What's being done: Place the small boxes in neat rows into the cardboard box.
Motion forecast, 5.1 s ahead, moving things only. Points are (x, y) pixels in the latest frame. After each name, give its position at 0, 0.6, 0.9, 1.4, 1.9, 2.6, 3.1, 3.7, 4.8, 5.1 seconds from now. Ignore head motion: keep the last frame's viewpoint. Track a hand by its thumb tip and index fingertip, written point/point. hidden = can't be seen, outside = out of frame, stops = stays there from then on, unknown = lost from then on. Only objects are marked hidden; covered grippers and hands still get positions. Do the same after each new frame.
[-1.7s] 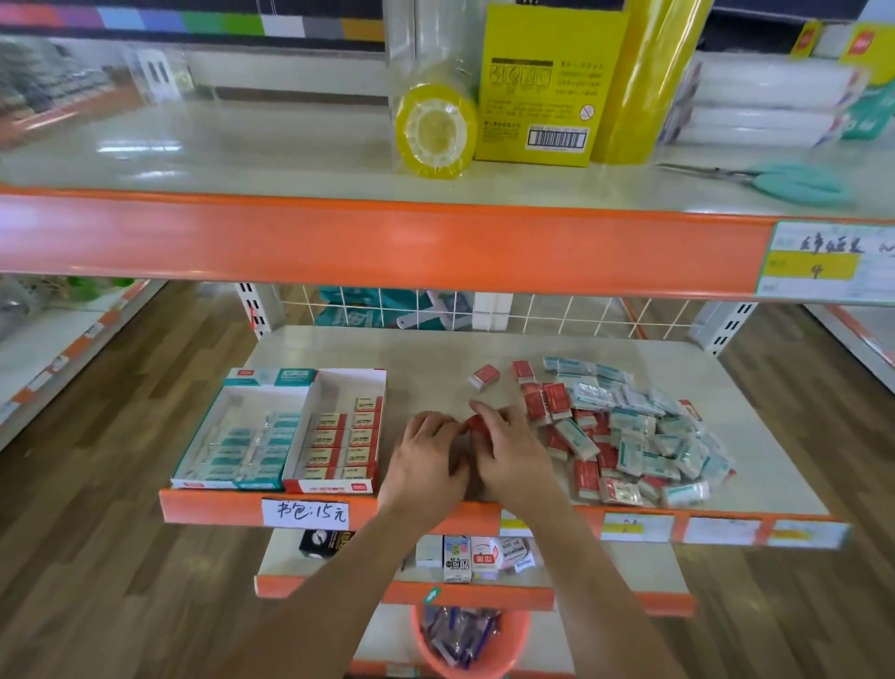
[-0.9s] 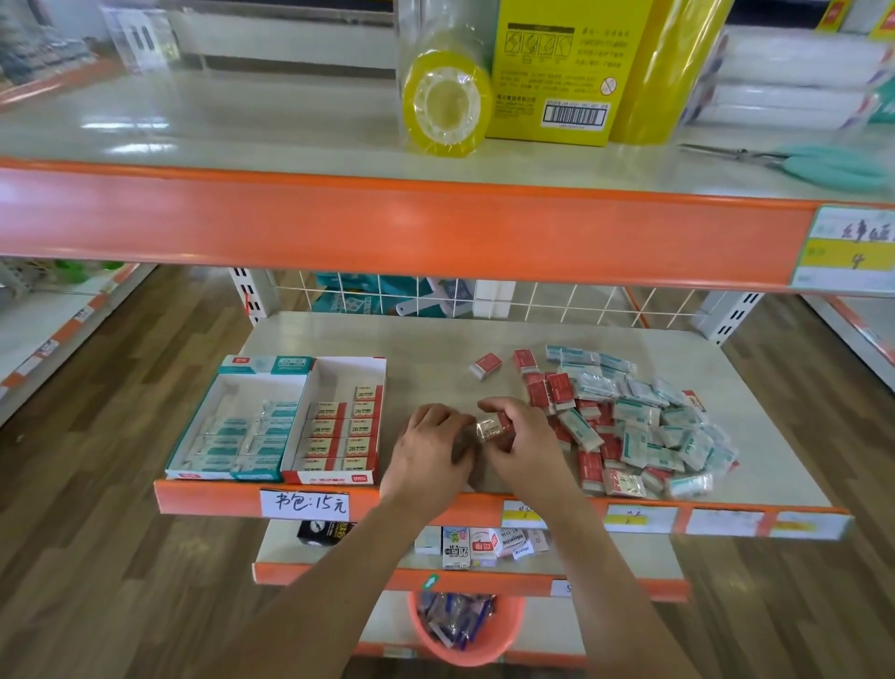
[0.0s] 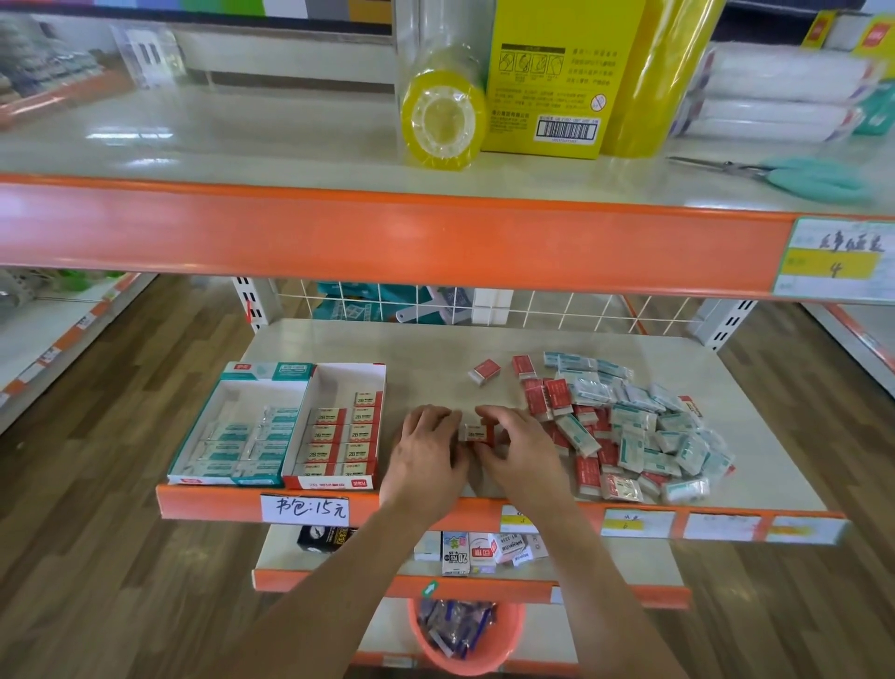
small red and cream eraser box: (477, 433) (476, 428) (473, 412) (434, 394) (378, 394) (339, 390) (331, 390) (333, 390) (334, 396) (335, 397)
left hand: (459, 441)/(459, 412) (463, 435)/(455, 397) (440, 435)/(435, 396) (393, 427)/(389, 386) (339, 431)/(331, 393) (315, 414)/(312, 376) (311, 409)/(310, 373) (311, 401)/(315, 367) (308, 399)/(313, 370) (312, 405)/(319, 373)
right hand: (476, 441)/(478, 409) (473, 439)/(477, 408) (465, 420)/(474, 393) (428, 405)/(431, 376) (370, 406)/(370, 378) (330, 401)/(333, 374) (323, 397)/(327, 376) (329, 395)/(323, 378) (336, 389)/(324, 388) (338, 388)/(322, 387)

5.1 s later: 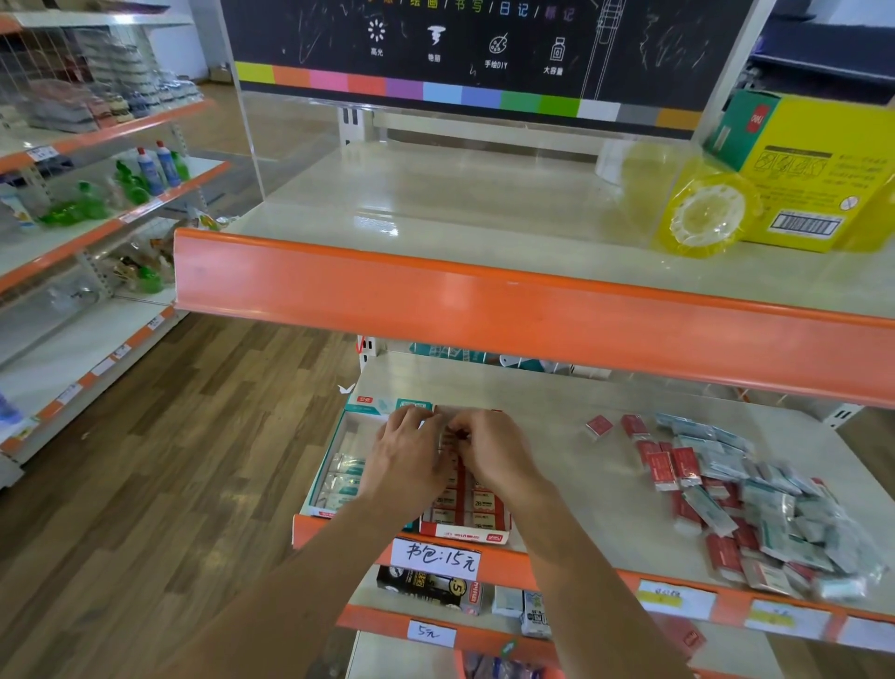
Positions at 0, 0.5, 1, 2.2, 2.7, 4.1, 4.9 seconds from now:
small red and cream eraser box: (597, 426) (597, 426) (597, 426) (597, 426) (597, 426) (599, 466) (599, 487)
left hand: (443, 449)/(448, 416) (448, 449)/(449, 417) (491, 465)/(490, 430) (601, 479)/(598, 444) (598, 470)/(594, 437) (592, 478)/(585, 465) (584, 485)/(582, 471)
right hand: (461, 433)/(444, 429) (471, 424)/(457, 407) (512, 425)/(507, 406) (612, 466)/(612, 437) (609, 467)/(604, 438) (609, 494)/(591, 471) (612, 498)/(612, 473)

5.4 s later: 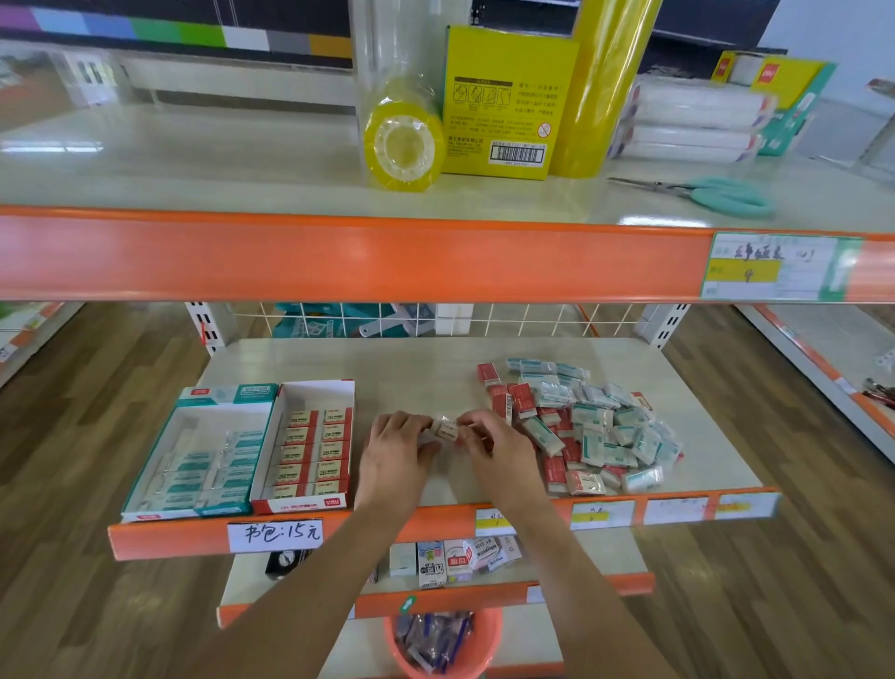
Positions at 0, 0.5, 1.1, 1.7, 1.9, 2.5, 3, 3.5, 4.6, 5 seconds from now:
small red and cream eraser box: (446, 430) (449, 437) (451, 436) (452, 439) (455, 439) (450, 444) (431, 426) (383, 409) (331, 397) (330, 395)
left hand: (433, 439)/(428, 421) (437, 444)/(437, 423) (438, 441)/(435, 421) (444, 443)/(425, 410) (442, 453)/(424, 425) (422, 466)/(405, 443) (401, 448)/(387, 417) (357, 434)/(339, 408) (311, 412)/(303, 406) (311, 423)/(304, 409)
right hand: (462, 432)/(457, 425) (468, 429)/(460, 430) (454, 449)/(457, 416) (453, 447)/(457, 414) (451, 445)/(451, 418) (456, 450)/(444, 410) (428, 429)/(422, 391) (378, 410)/(372, 372) (328, 400)/(325, 376) (338, 397)/(326, 385)

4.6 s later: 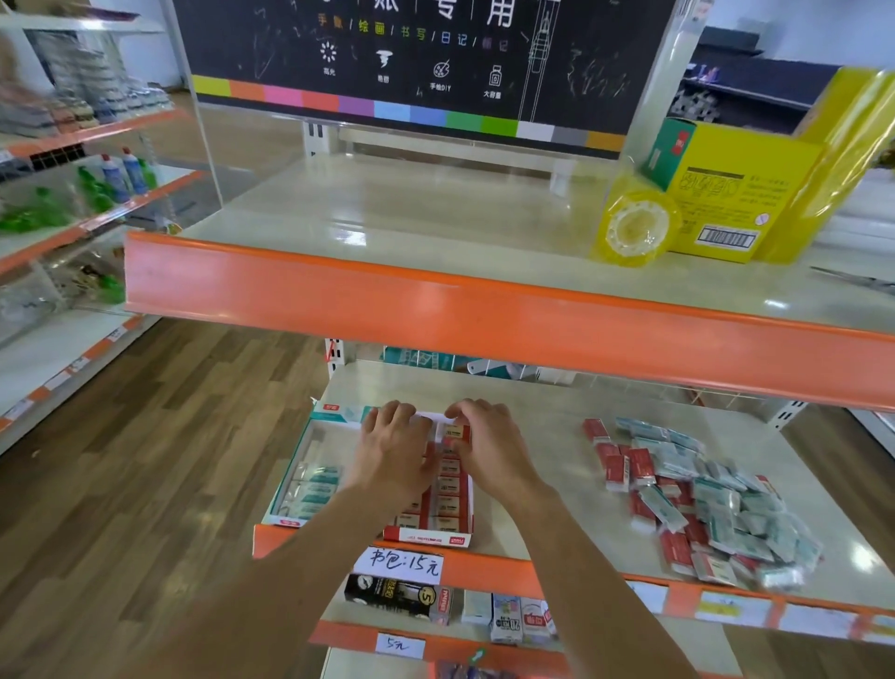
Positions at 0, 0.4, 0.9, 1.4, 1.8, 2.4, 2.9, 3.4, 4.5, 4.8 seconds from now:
small red and cream eraser box: (617, 472) (617, 472) (617, 472) (617, 472) (617, 472) (617, 472) (617, 472) hidden (613, 486) (600, 491)
left hand: (437, 445)/(427, 437) (432, 454)/(425, 439) (437, 445)/(433, 426) (437, 447)/(434, 428) (436, 448)/(434, 424) (458, 458)/(451, 430) (513, 473)/(505, 440) (585, 489)/(577, 451) (583, 524)/(584, 487) (570, 517)/(581, 491)
right hand: (450, 435)/(449, 410) (458, 433)/(448, 419) (459, 425)/(449, 417) (454, 429)/(447, 434) (451, 429)/(448, 432) (474, 434)/(473, 410) (524, 456)/(521, 435) (593, 477)/(589, 457) (599, 491)/(600, 465) (594, 495)/(587, 475)

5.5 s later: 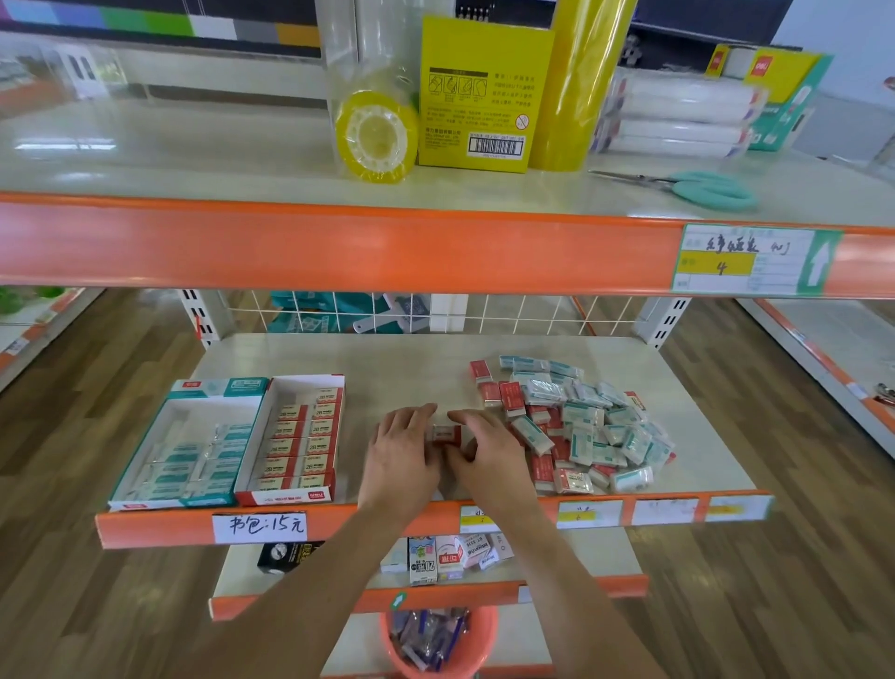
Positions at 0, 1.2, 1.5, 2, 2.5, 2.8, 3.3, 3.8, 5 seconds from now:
small red and cream eraser box: (445, 434) (445, 437) (445, 437) (441, 422) (413, 412) (393, 408) (345, 404) (311, 406) (302, 394)
left hand: (425, 444)/(430, 400) (428, 447)/(424, 432) (425, 448)/(421, 414) (414, 454)/(409, 423) (388, 432)/(380, 408) (367, 436)/(360, 410) (316, 423)/(306, 414) (287, 424)/(275, 393) (265, 408)/(259, 390)
right hand: (451, 447)/(450, 415) (446, 446)/(443, 406) (439, 442)/(439, 401) (433, 421)/(432, 387) (402, 413)/(398, 377) (383, 409)/(380, 373) (330, 406)/(326, 370) (298, 410)/(288, 371) (286, 395)/(283, 367)

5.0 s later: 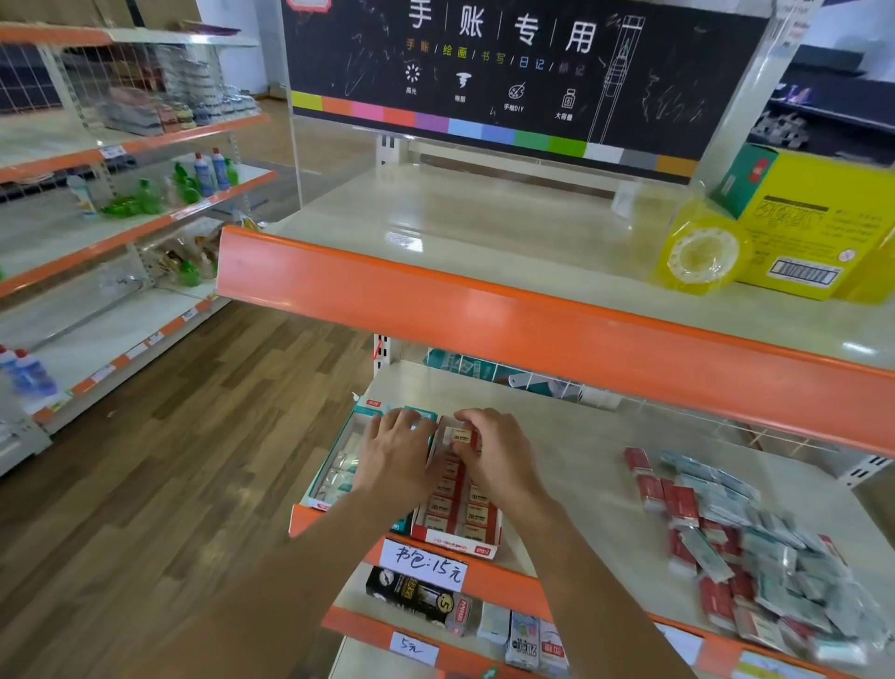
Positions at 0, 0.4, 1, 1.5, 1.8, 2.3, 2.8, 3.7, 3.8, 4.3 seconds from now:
left hand: (443, 447)/(437, 427) (446, 435)/(435, 422) (445, 435)/(441, 414) (443, 436)/(440, 415) (447, 446)/(448, 420) (491, 488)/(487, 459) (572, 496)/(564, 460) (673, 555)/(672, 517) (680, 557)/(680, 520) (684, 561)/(676, 515)
right hand: (457, 438)/(458, 409) (453, 434)/(453, 426) (463, 438)/(452, 433) (461, 433)/(445, 429) (467, 433)/(451, 421) (517, 459)/(508, 436) (575, 495)/(575, 466) (693, 547)/(686, 521) (697, 554)/(690, 528) (701, 546)/(692, 512)

